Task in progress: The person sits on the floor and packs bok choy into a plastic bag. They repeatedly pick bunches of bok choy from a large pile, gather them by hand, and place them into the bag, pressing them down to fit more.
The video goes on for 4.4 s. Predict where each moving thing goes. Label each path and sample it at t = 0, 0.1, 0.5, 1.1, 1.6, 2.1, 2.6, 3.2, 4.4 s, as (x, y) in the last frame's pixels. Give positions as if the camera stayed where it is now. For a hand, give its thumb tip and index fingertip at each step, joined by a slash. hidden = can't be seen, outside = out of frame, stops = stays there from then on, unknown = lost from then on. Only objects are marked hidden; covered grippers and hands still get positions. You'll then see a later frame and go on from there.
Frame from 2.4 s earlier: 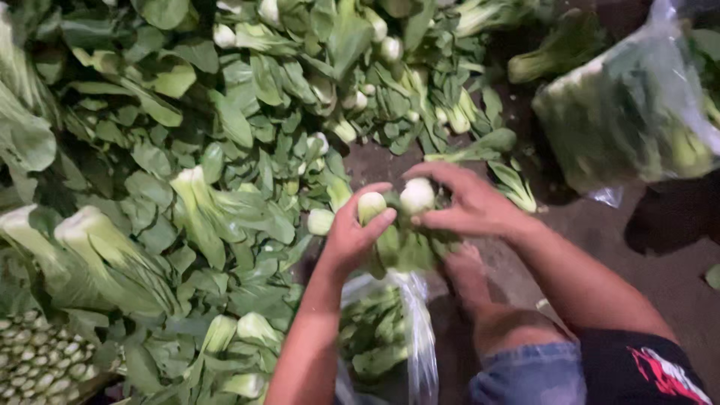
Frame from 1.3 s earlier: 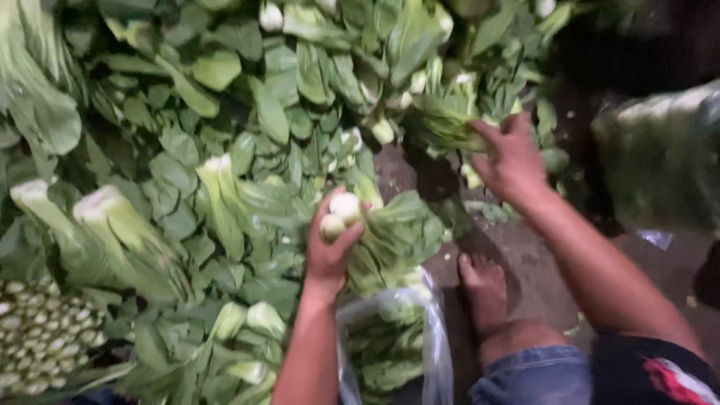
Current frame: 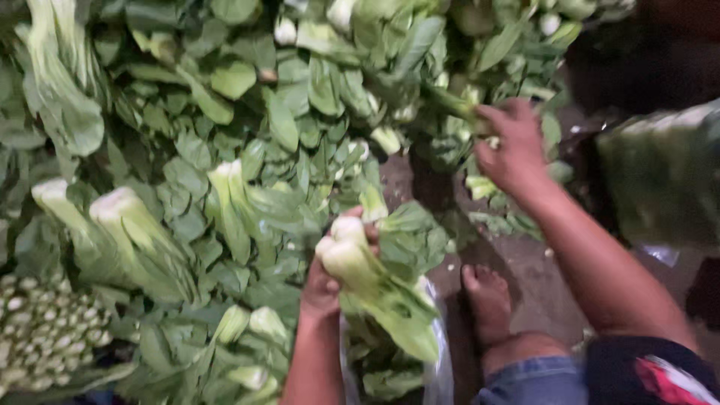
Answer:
bunch of bok choy: (371, 276) (372, 275) (410, 267) (389, 293) (374, 251) (397, 236) (369, 275) (370, 300) (422, 281)
left hand: (334, 288)/(356, 209) (341, 289)/(359, 205) (381, 280)/(382, 205) (341, 293)/(376, 239) (344, 268)/(345, 197) (387, 253)/(362, 200) (343, 255)/(356, 232) (332, 310)/(355, 241) (410, 309)/(391, 239)
right hand: (480, 141)/(478, 106) (505, 182)/(509, 141) (428, 239)/(425, 204) (425, 39)/(421, 64) (490, 181)/(505, 138) (401, 274)/(439, 199) (413, 171)/(405, 168) (487, 47)/(481, 12) (449, 258)/(460, 216)

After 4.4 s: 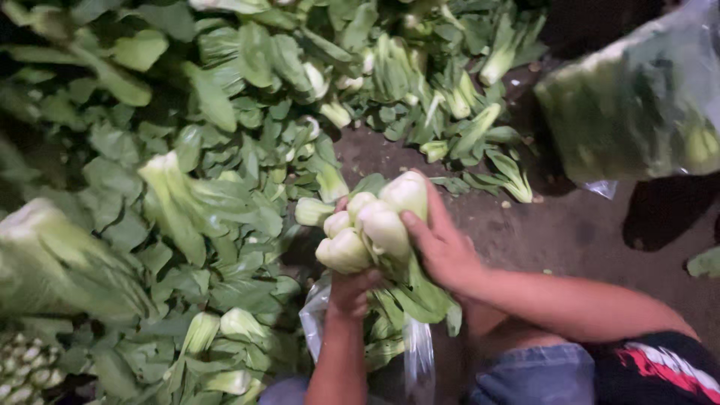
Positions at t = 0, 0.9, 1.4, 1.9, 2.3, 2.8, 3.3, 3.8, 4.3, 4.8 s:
bunch of bok choy: (385, 242) (328, 296) (299, 271) outside outside outside outside outside (335, 379) (329, 390)
left hand: (376, 270)/(350, 207) (301, 314)/(301, 286) (300, 285)/(293, 244) (302, 375)/(263, 283) outside/(253, 334) outside/(231, 383) outside/(248, 379) (375, 343)/(307, 302) (316, 346)/(315, 337) (319, 359)/(325, 354)
right hand: (406, 213)/(413, 173) (482, 81)/(474, 66) (460, 123)/(458, 94) (352, 279)/(355, 198) (346, 354)/(356, 269) outside/(345, 296) outside/(375, 347) (400, 357)/(418, 239) (403, 338)/(389, 272) (393, 355)/(359, 286)

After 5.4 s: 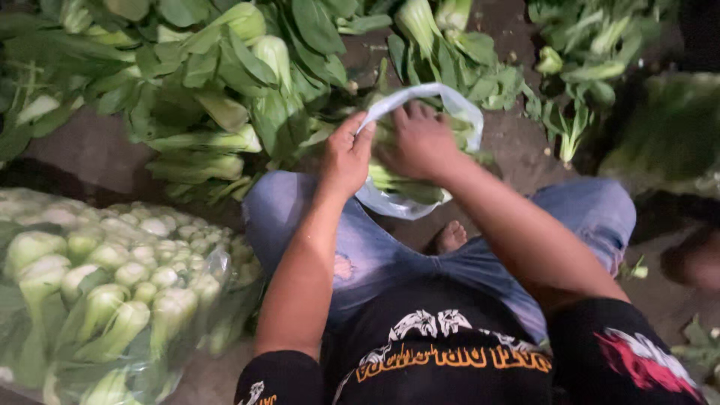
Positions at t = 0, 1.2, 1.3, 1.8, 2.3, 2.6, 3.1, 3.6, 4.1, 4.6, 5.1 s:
clear plastic bag: (416, 152) (411, 142) (416, 144) (431, 142) (412, 137) (414, 143) (404, 150) (431, 145) (426, 139) (411, 150) (408, 159)
bunch of bok choy: (405, 163) (422, 143) stops
left hand: (371, 123)/(369, 112) (385, 88)/(381, 84) (391, 82)/(384, 74) (406, 89)/(403, 84) (350, 159)/(342, 140) (360, 168)/(351, 144) (360, 136)/(363, 136) (375, 130)/(357, 91) (392, 70)/(389, 69) (368, 91)/(365, 91) (377, 46)/(373, 28)
right hand: (381, 156)/(397, 102) (463, 118)/(467, 108) (474, 158)/(476, 139) (370, 113)/(377, 97) (382, 170)/(366, 131) (376, 175)/(361, 143) (392, 217)/(377, 198) (419, 146)/(416, 129) (384, 109)/(381, 84) (502, 89)/(494, 78) (586, 70)/(602, 64)

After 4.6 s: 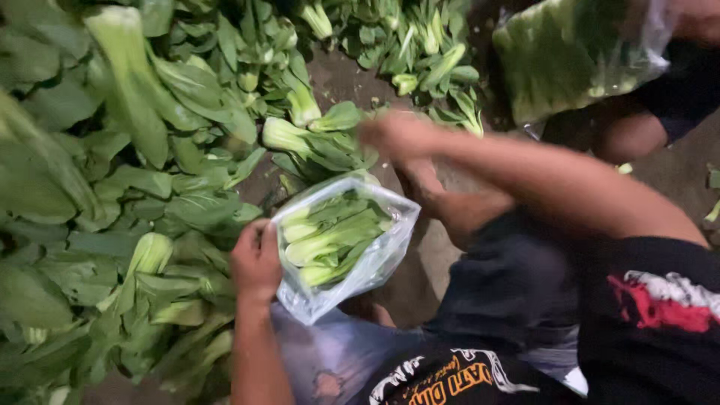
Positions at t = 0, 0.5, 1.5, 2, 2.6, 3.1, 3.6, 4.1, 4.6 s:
bunch of bok choy: hidden hidden (408, 137) (356, 108) (363, 107) (354, 95) (336, 94) (304, 104) (311, 95)
left hand: (273, 229)/(273, 226) (250, 205)/(240, 192) (414, 145)/(419, 95) (348, 101)/(343, 80) (361, 104)/(356, 94) (344, 95)/(340, 77) (330, 106)/(319, 85) (293, 103)/(277, 83) (292, 92)/(280, 70)
right hand: (374, 148)/(364, 142) (440, 64)/(449, 49) (435, 144)/(425, 126) (420, 52)/(429, 24) (383, 98)/(377, 58) (416, 33)/outside (347, 89)/(343, 54) (400, 39)/(419, 29) (393, 45)/(421, 32)

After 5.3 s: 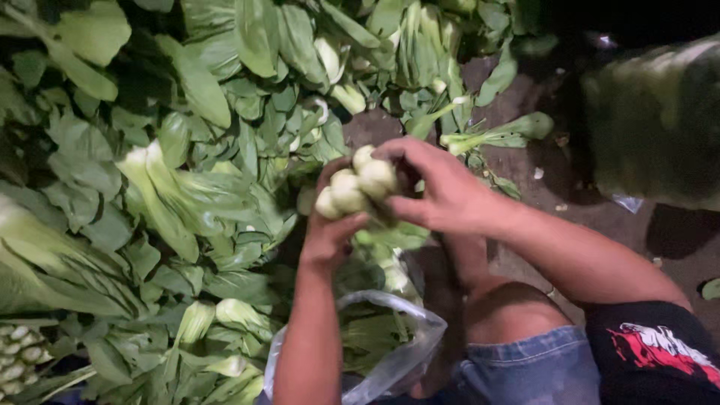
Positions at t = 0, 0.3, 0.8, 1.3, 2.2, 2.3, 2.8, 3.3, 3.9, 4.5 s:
bunch of bok choy: (366, 200) (361, 210) (348, 245) (353, 212) (340, 238) (342, 233) (323, 235) (381, 236) (359, 248) (365, 255)
left hand: (371, 222)/(349, 162) (346, 218)/(326, 170) (316, 258)/(314, 190) (330, 231)/(319, 158) (298, 246)/(323, 203) (306, 246)/(329, 202) (306, 241)/(290, 181) (373, 256)/(343, 188) (360, 265)/(325, 209) (359, 276)/(338, 211)
right hand: (390, 206)/(377, 155) (386, 185)/(369, 158) (427, 51)/(439, 15) (376, 215)/(381, 162) outside outside (541, 141)/(541, 47) (464, 228)/(447, 180) (503, 201)/(516, 174) (474, 174)/(499, 135)

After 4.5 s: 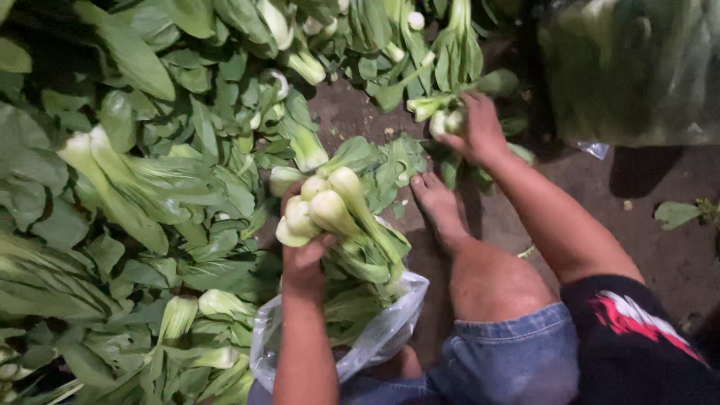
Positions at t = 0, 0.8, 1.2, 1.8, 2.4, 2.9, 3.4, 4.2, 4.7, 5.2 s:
clear plastic bag: (347, 326) (347, 326) (347, 326) (347, 326) (347, 326) (339, 311) (343, 321) (336, 295) (330, 301) (333, 288)
bunch of bok choy: (338, 219) (317, 237) (344, 312) outside (294, 345) (340, 306) (332, 328) (334, 317) stops
left hand: (332, 239)/(305, 179) (312, 254)/(280, 197) (315, 370)/(276, 257) outside/(264, 366) outside/(179, 381) (282, 329)/(287, 326) (289, 348)/(291, 334) (276, 276)/(275, 271) (269, 287)/(265, 282) (288, 315)/(238, 319)
right hand: (444, 137)/(464, 94) (441, 154)/(446, 111) (371, 320)/(363, 208) outside/(369, 330) (298, 396)/(279, 306) (364, 323)/(331, 281) (360, 343)/(299, 303) (311, 279)/(314, 244) (294, 262)/(293, 244) (287, 284)/(290, 261)

